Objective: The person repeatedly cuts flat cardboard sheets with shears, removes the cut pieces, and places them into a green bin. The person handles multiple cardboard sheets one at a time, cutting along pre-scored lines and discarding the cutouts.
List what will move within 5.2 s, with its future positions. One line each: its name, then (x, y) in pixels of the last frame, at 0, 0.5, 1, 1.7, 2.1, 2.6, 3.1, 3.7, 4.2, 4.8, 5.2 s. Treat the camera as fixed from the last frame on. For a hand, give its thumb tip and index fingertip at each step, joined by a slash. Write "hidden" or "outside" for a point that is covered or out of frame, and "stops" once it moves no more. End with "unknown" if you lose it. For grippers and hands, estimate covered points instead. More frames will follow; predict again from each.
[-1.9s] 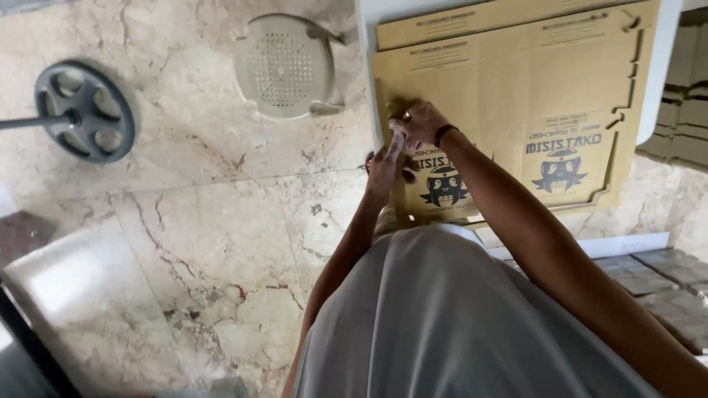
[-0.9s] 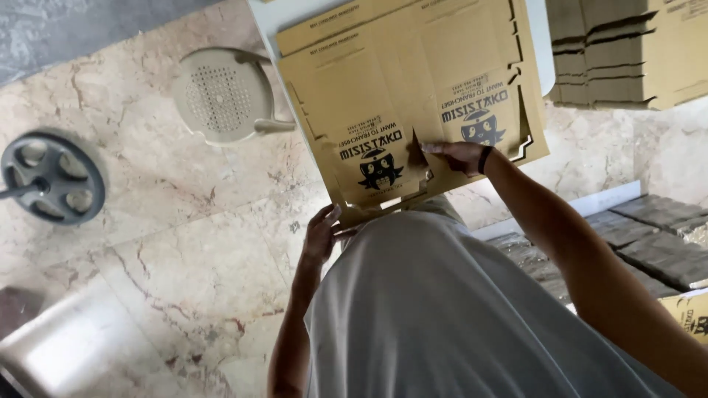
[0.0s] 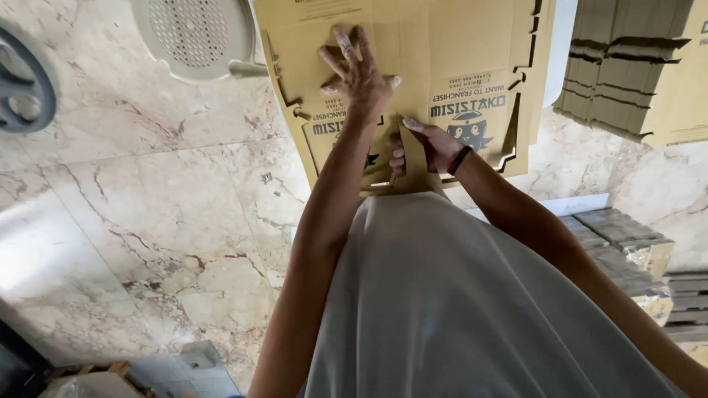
large printed die-cut cardboard sheet: (404, 83) (409, 86) (409, 80) (407, 72) (411, 67) (405, 80) (401, 91) (412, 85) (409, 82) (412, 73) (404, 76)
left hand: (389, 83)/(360, 27) (370, 88)/(358, 23) (375, 99)/(355, 35) (359, 94)/(354, 31) (362, 99)/(355, 36) (384, 133)/(381, 120) (370, 157)/(363, 160) (424, 103)/(407, 113) (423, 87)/(426, 111) (438, 84)/(437, 99) (417, 82)/(418, 100)
right hand: (403, 121)/(393, 141) (390, 121)/(388, 143) (398, 111)/(391, 131) (404, 103)/(397, 123) (416, 104)/(404, 128) (405, 116)/(401, 126) (385, 128)/(384, 137) (423, 102)/(437, 122) (416, 103)/(440, 116) (402, 76)/(434, 89) (410, 78)/(434, 101)

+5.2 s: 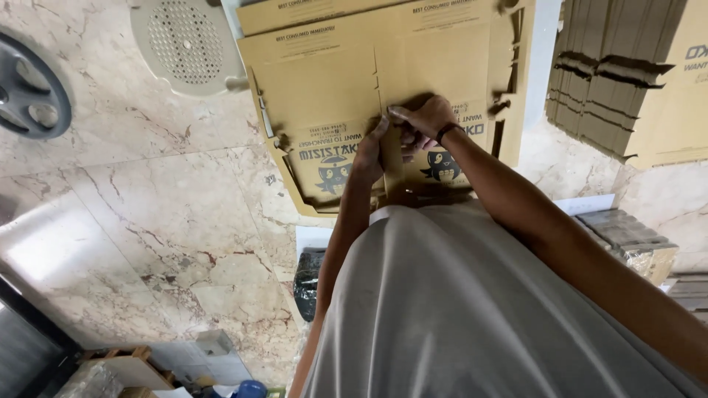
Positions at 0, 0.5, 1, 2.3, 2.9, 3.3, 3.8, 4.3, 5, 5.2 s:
large printed die-cut cardboard sheet: (383, 105) (382, 106) (388, 91) (386, 116) (352, 149) (384, 160) (383, 101) (384, 120) stops
left hand: (394, 112)/(400, 124) (379, 113)/(396, 125) (399, 108)/(415, 136) (311, 46)/(300, 16) (286, 197)/(273, 172) (394, 215)/(393, 203) (393, 188)/(404, 180) (368, 196)/(373, 194) (318, 213)/(317, 208) (309, 210)/(304, 201)
right hand: (386, 110)/(413, 128) (384, 115)/(406, 127) (390, 99)/(393, 88) (367, 198)/(364, 190) (407, 190)/(418, 176) (466, 174)/(483, 145) outside outside (449, 346)/(436, 335) (492, 223)/(508, 205)

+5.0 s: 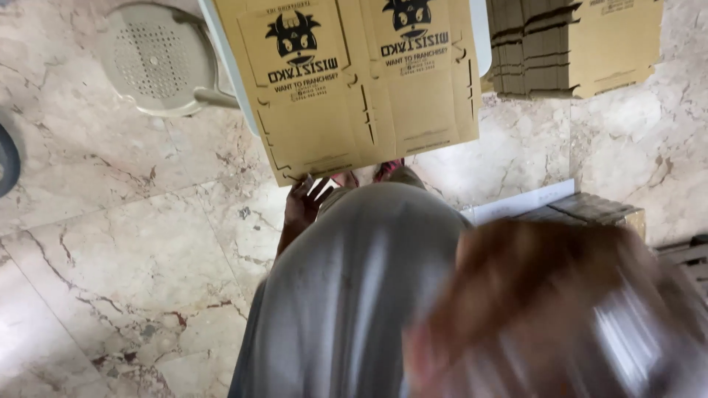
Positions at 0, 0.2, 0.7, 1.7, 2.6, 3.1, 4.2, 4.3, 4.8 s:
large printed die-cut cardboard sheet: (356, 75) (356, 84) (361, 57) (361, 40) (355, 46) (369, 53) (375, 43) (373, 48) (366, 53)
left hand: (309, 183)/(307, 180) (299, 187)/(292, 181) (286, 179)/(278, 174) (462, 89)/(443, 35) (445, 104)/(448, 53) (469, 106)/(466, 54) (437, 97)/(462, 61) (427, 100)/(452, 74) (407, 118)/(443, 105)
right hand: (481, 197)/(466, 174) (487, 96)/(497, 79) (477, 107)/(477, 108) (471, 106)/(471, 108) (474, 106)/(479, 102) (478, 101)/(472, 114) (493, 85)/(486, 113) (497, 83)/(477, 110) (421, 120)/(415, 136)

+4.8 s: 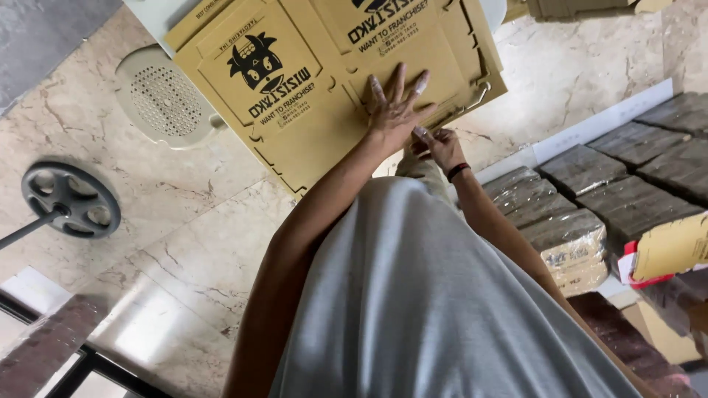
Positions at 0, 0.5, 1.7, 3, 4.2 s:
large printed die-cut cardboard sheet: (337, 69) (332, 74) (337, 76) (345, 47) (338, 70)
left hand: (401, 123)/(439, 98) (398, 126)/(432, 101) (386, 123)/(424, 91) (436, 97)/(422, 73) (458, 31)/(455, 63)
right hand: (414, 127)/(412, 142) (409, 127)/(403, 144) (389, 135)/(390, 151) (494, 65)/(491, 64) (464, 77)/(466, 100)

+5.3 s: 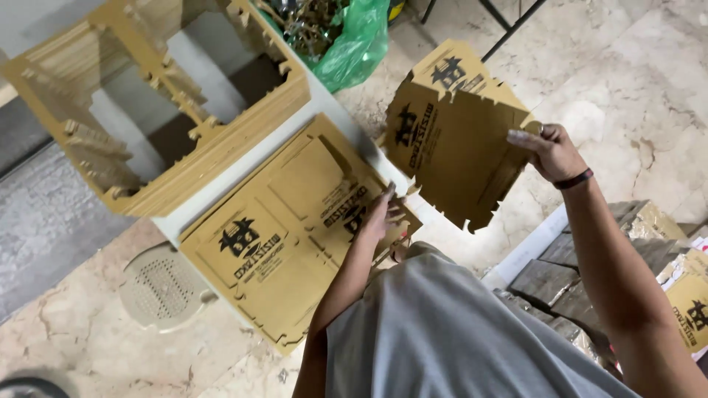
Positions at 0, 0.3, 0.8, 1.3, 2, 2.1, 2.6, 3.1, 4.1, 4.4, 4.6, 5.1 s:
large printed die-cut cardboard sheet: (297, 234) (302, 223) (299, 216) (299, 216) (299, 216) (299, 216) (300, 220) (305, 225) (308, 229) (305, 233) (306, 236) (305, 231)
printed cardboard box cutout: (465, 155) (507, 68) (467, 103) (466, 110) (457, 111) (458, 111) (474, 109) stops
left hand: (393, 180)/(399, 189) (399, 185)/(390, 181) (428, 99)/(398, 82) (408, 92)/(399, 71) (404, 93)/(399, 74) (404, 92)/(398, 71) (382, 171)/(369, 150) (319, 278)/(291, 266) (324, 274)/(337, 275) (327, 277)/(336, 277) (329, 276)/(341, 273) (306, 281)/(332, 267)
right hand: (513, 136)/(540, 153) (575, 37)/(593, 30) (524, 116)/(523, 113) (532, 110)/(551, 123) (523, 119)/(524, 110) (526, 112)/(523, 106) (534, 145)/(535, 160) (353, 275)/(352, 283) (339, 289)/(346, 291) (338, 286)/(348, 285) (340, 288)/(345, 286) (340, 297)/(352, 286)

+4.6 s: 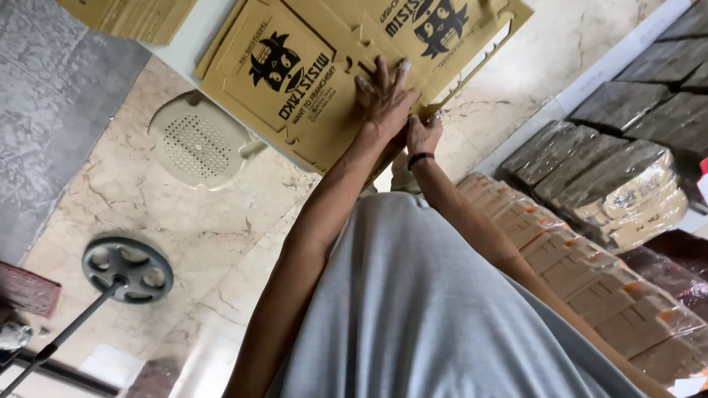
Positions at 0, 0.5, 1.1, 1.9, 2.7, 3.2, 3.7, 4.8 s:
large printed die-cut cardboard sheet: (356, 57) (358, 45) (358, 62) (364, 58) (362, 49) (361, 51) (353, 30) (360, 48)
left hand: (399, 102)/(413, 97) (379, 105)/(412, 83) (399, 126)/(365, 83) (395, 134)/(367, 86) (384, 135)/(367, 98) (377, 184)/(362, 160) (371, 186)/(363, 180) (368, 174)/(371, 172)
right hand: (414, 115)/(418, 113) (421, 123)/(430, 110) (410, 113)/(420, 132) (401, 129)/(402, 141) (419, 120)/(420, 137) (421, 118)/(410, 114) (420, 126)/(412, 115) (413, 130)/(405, 120)

